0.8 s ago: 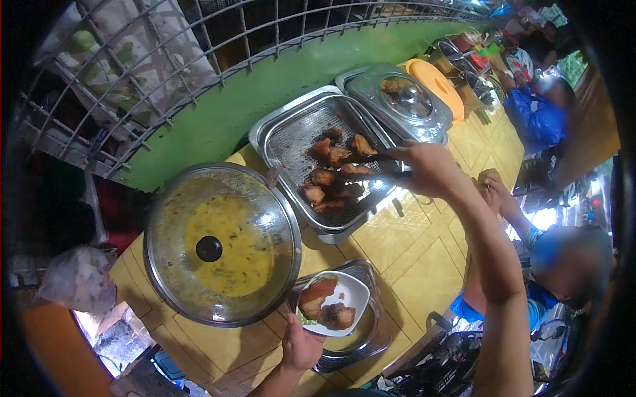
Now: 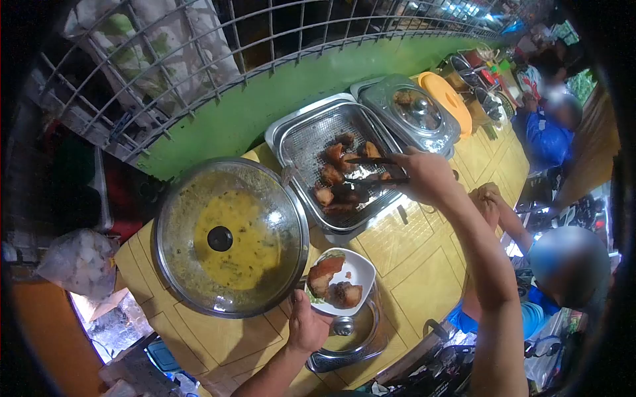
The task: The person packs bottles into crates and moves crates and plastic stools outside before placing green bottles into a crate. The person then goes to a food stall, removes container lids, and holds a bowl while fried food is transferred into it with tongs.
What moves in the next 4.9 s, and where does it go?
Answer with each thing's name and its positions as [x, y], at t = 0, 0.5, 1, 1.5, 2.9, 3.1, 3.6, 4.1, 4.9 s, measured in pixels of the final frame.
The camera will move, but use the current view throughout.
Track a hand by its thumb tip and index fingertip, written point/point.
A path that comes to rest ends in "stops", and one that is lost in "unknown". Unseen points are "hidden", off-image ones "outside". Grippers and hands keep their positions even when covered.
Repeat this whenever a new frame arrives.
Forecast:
white bowl with food: [340, 282] [340, 287] [340, 291] [341, 286] [342, 286] [346, 286] [346, 286] [332, 248] [326, 239]
black tongs: [378, 171] [368, 176] [364, 173] [384, 180] [393, 202] [390, 202] [372, 175] [387, 171] [436, 168]
piece of fried meat: [331, 175] [331, 175] [331, 175] [331, 175] [331, 175] [331, 175] [339, 178] [348, 174] [338, 226]
right hand: [393, 184]/[396, 162] [398, 184]/[387, 171] [393, 176]/[385, 164] [408, 195]/[397, 179] [414, 213]/[414, 193] [413, 216]/[413, 192] [399, 182]/[395, 169] [411, 189]/[405, 173] [455, 214]/[452, 187]

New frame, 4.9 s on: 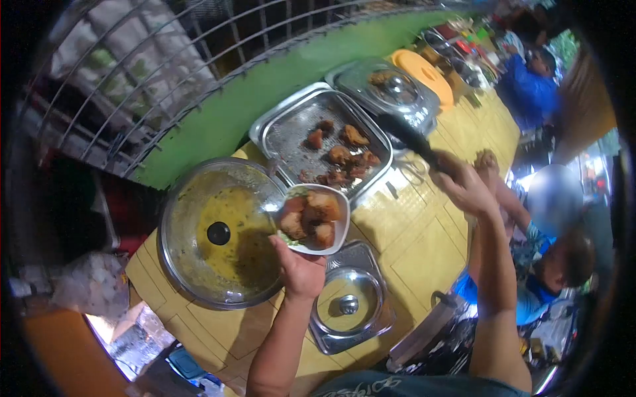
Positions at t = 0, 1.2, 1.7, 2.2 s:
white bowl with food: [313, 219] [214, 346] [225, 345] [208, 379]
black tongs: [409, 139] [331, 108] [306, 118] hidden
steel tray lid with glass window: [348, 300] [340, 167] [321, 153] [315, 170]
piece of fried meat: [323, 205] [215, 329] [224, 329] [212, 361]
left hand: [270, 237]/[295, 208] [188, 369]/[191, 339] [200, 369]/[201, 340] [185, 396]/[192, 369]
right hand: [434, 180]/[430, 155] [351, 151]/[360, 119] [322, 146]/[341, 116] [348, 180]/[370, 145]

